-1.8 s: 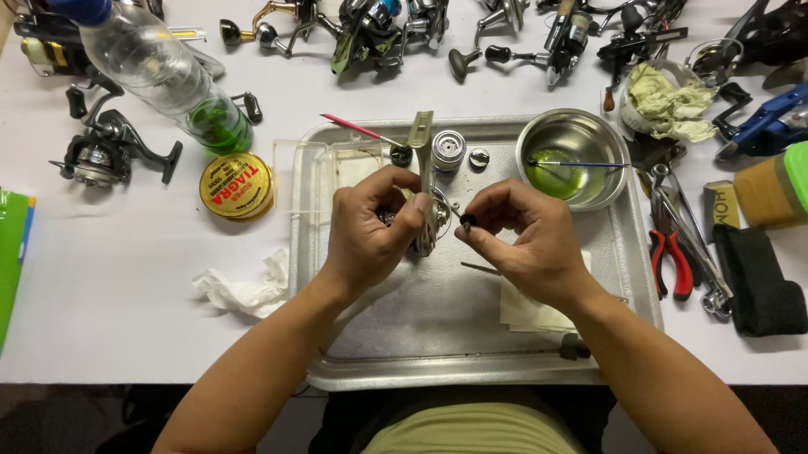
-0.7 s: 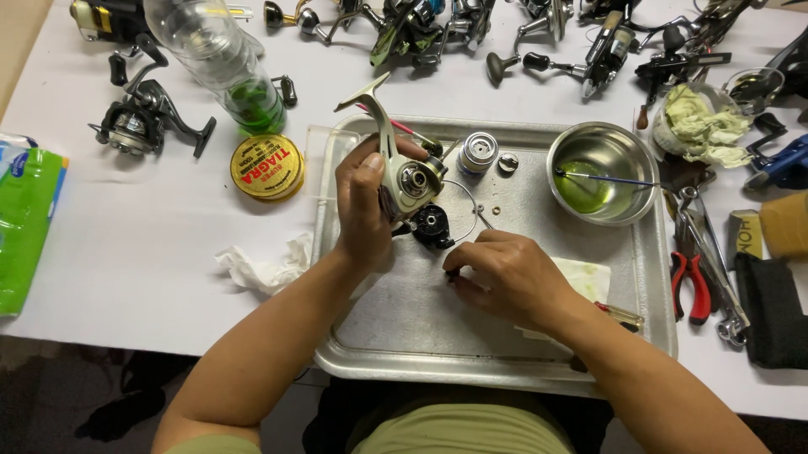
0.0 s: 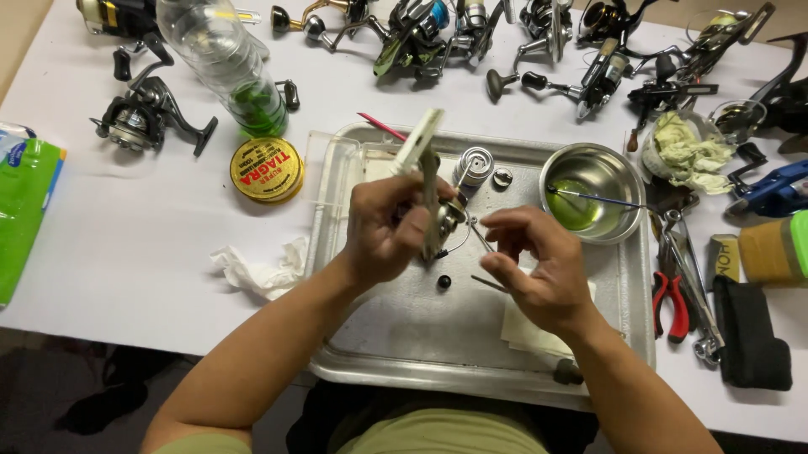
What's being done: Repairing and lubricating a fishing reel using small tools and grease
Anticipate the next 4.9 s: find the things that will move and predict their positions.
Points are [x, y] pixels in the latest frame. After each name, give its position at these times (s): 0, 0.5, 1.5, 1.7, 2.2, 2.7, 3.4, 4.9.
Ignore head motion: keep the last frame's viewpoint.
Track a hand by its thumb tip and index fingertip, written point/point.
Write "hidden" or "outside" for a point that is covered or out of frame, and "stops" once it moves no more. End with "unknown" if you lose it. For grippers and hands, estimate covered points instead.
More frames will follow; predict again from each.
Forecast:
silver spinning reel body: [436, 212] [512, 243] [546, 233] [544, 234] [545, 235] [545, 236] [551, 236] [518, 216]
small black cap: [443, 281] [443, 281] [443, 281] [443, 281] [443, 281] [412, 270] hidden hidden
reel crank handle with black knob: hidden hidden [367, 302] [373, 305] [402, 280] stops
left hand: [432, 217]/[451, 198] [507, 263]/[506, 221] [376, 251]/[360, 245] [375, 256]/[366, 242] [453, 294]/[423, 279] [418, 277]/[406, 267] [478, 240]/[478, 201] [501, 209]/[511, 182]
right hand: [479, 255]/[484, 220] [570, 239]/[528, 241] [600, 219]/[572, 240] [604, 219]/[573, 237] [604, 223]/[573, 239] [599, 222]/[568, 238] [640, 226]/[614, 253] [590, 205]/[608, 177]

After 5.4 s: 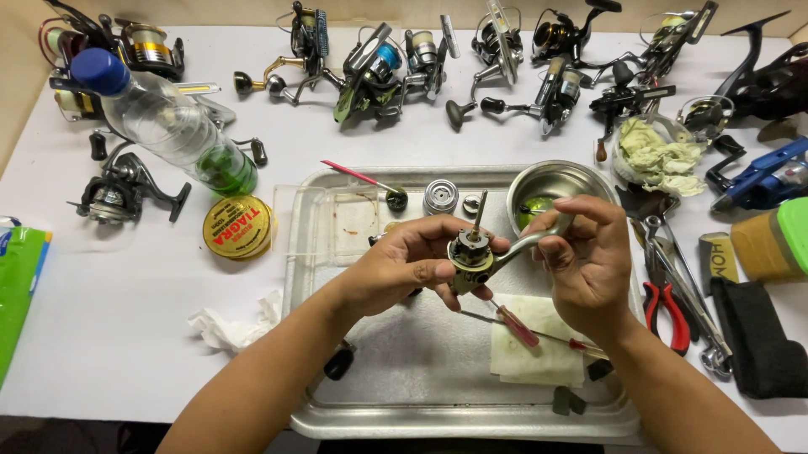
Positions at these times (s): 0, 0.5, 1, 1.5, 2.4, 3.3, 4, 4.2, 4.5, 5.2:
silver spinning reel body: [472, 262] [472, 258] [453, 229] [440, 217] [424, 199] [439, 216] [436, 212] [436, 213] [449, 220] [449, 221]
short red-handled screwdriver: [501, 311] [501, 311] [500, 310] [507, 285] [551, 260] [557, 233] [557, 232] [552, 235] stops
left hand: [454, 266]/[492, 233] [452, 251]/[493, 231] [427, 228]/[464, 201] [417, 218]/[443, 193] [411, 211]/[423, 174] [426, 223]/[448, 193] [427, 221]/[445, 189] [433, 228]/[447, 191] [446, 246]/[453, 200] [449, 244]/[451, 200]
right hand: [552, 241]/[565, 203] [604, 233]/[585, 189] [511, 309]/[529, 300] [519, 301]/[509, 283] [574, 267]/[547, 258] [576, 242]/[567, 236] [569, 237]/[565, 232] [564, 243]/[560, 237] stops

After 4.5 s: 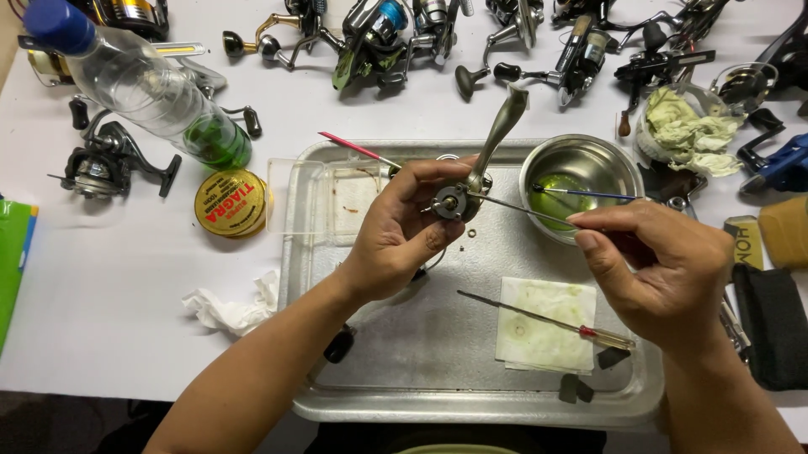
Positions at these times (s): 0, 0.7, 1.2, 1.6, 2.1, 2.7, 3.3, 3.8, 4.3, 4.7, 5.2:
silver spinning reel body: [458, 198] [457, 199] [456, 197] [456, 195] [455, 191] [453, 191] [450, 187] [426, 172] [431, 175] [437, 178] [438, 181]
short red-handled screwdriver: [566, 222] [564, 217] [575, 219] [576, 219] [575, 221] [576, 217] [567, 214] [519, 267] [519, 289] stops
long screwdriver with red and clear handle: [555, 323] [555, 323] [555, 323] [555, 323] [555, 323] [555, 323] [555, 323] [555, 323] [555, 323] [576, 327] [627, 282]
left hand: [454, 226]/[463, 175] [457, 225]/[460, 176] [458, 224]/[461, 172] [457, 222]/[457, 170] [459, 219]/[456, 171] [459, 218]/[454, 174] [453, 209]/[443, 181] [424, 190]/[416, 163] [426, 190]/[417, 166] [433, 194]/[419, 169] [438, 201]/[436, 163]
right hand: [583, 227]/[578, 225] [578, 226]/[574, 222] [575, 231]/[593, 216] [577, 232]/[595, 209] [556, 230]/[594, 228] [554, 231]/[587, 205] [556, 223]/[572, 211] [518, 268]/[526, 261] [527, 295]/[526, 281] [594, 342]/[603, 330] [686, 301]/[676, 283]

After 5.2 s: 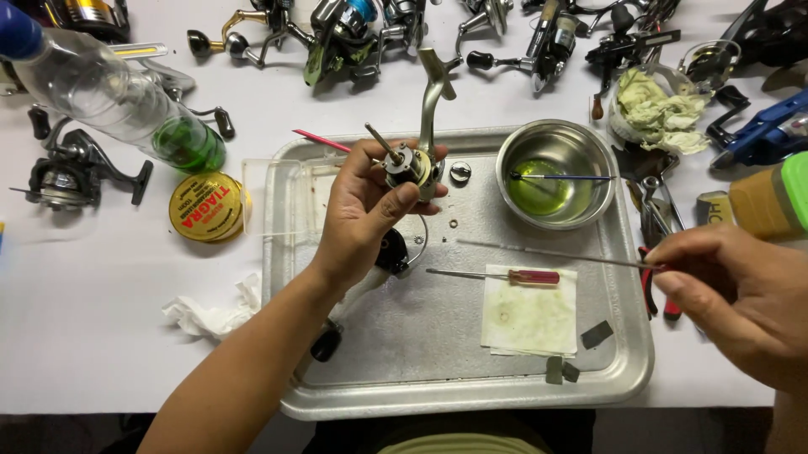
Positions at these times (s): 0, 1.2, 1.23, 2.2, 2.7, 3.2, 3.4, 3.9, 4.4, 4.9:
silver spinning reel body: [414, 172] [427, 181] [427, 181] [432, 187] [431, 184] [432, 184] [430, 184] [431, 185] [424, 187] [429, 192]
long screwdriver with red and clear handle: [603, 261] [580, 221] [580, 221] [591, 223] [591, 225] [593, 222] [595, 221] [599, 221] [566, 250] [558, 252]
left hand: [415, 191]/[411, 154] [427, 208]/[427, 165] [427, 208]/[427, 165] [433, 213]/[423, 181] [434, 212]/[427, 180] [436, 211]/[419, 182] [434, 209]/[422, 183] [430, 204]/[417, 176] [405, 194]/[423, 175] [403, 186]/[418, 186]
right hand: [663, 277]/[653, 260] [636, 239]/[633, 231] [637, 239]/[633, 231] [626, 235]/[656, 231] [612, 235]/[643, 230] [607, 233]/[646, 227] [600, 235]/[654, 229] [601, 246]/[640, 207] [615, 256]/[614, 252] [596, 256]/[604, 253]

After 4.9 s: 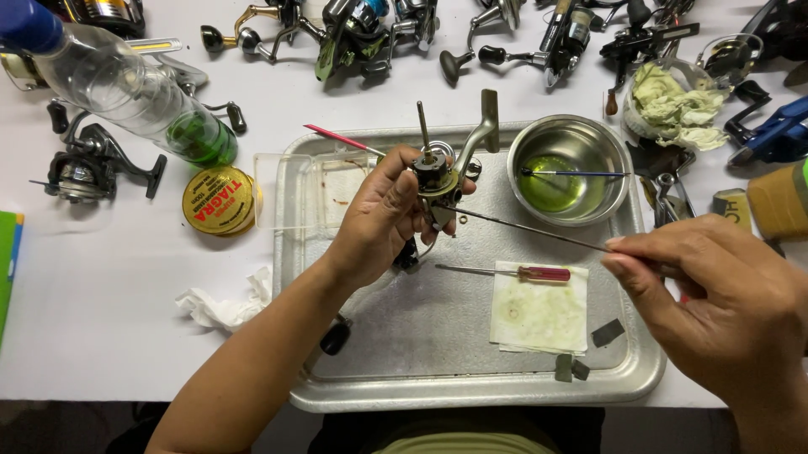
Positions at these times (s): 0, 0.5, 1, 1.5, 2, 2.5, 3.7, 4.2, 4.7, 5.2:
silver spinning reel body: [438, 185] [439, 187] [438, 189] [422, 174] [415, 173] [423, 173] [433, 175] [436, 177] [442, 185] [443, 184]
long screwdriver with red and clear handle: [571, 241] [543, 255] [559, 256] [547, 217] [542, 204] [551, 211] [541, 211] [543, 215] [538, 216] [535, 214]
left hand: [412, 179]/[427, 180] [420, 195]/[436, 180] [414, 175]/[427, 185] [400, 165]/[411, 170] [396, 165]/[407, 164] [404, 168]/[416, 165] [411, 173]/[422, 168] [419, 179]/[427, 170] [429, 187]/[432, 180] [434, 191]/[431, 176]
right hand: [607, 251]/[616, 248] [586, 275]/[555, 283] [591, 281]/[592, 261] [583, 229]/[594, 231] [562, 211]/[578, 205] [562, 221]/[600, 221] [565, 211]/[567, 207] [562, 211]/[584, 223] [553, 213]/[563, 217] [554, 217]/[551, 208]

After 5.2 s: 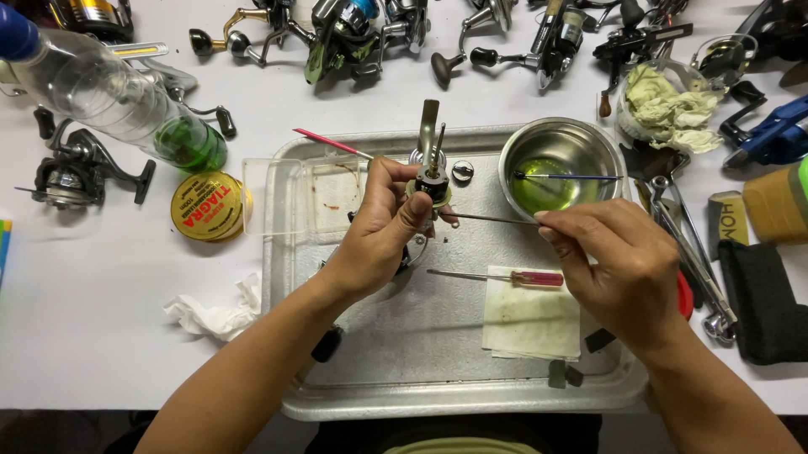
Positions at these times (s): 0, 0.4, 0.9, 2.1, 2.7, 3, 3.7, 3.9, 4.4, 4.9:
silver spinning reel body: [432, 192] [430, 191] [432, 192] [439, 197] [438, 196] [439, 195] [410, 196] [409, 200] [415, 199] [417, 200]
long screwdriver with red and clear handle: [525, 222] [524, 223] [527, 224] [525, 229] [524, 229] [523, 231] [529, 221] [532, 222] [513, 235] [512, 235]
left hand: [422, 199]/[420, 182] [420, 195]/[419, 180] [421, 197]/[419, 184] [431, 206]/[432, 184] [430, 205]/[431, 185] [431, 206]/[432, 183] [387, 176]/[412, 180] [396, 181]/[410, 179] [415, 206]/[422, 181] [422, 210]/[426, 184]
right hand: [544, 224]/[542, 216] [545, 220]/[546, 223] [544, 221]/[546, 225] [541, 225]/[541, 226] [541, 225]/[542, 229] [534, 234]/[538, 230] [545, 228]/[540, 219] [553, 242]/[544, 226] [541, 254]/[522, 231] [539, 255]/[517, 231]

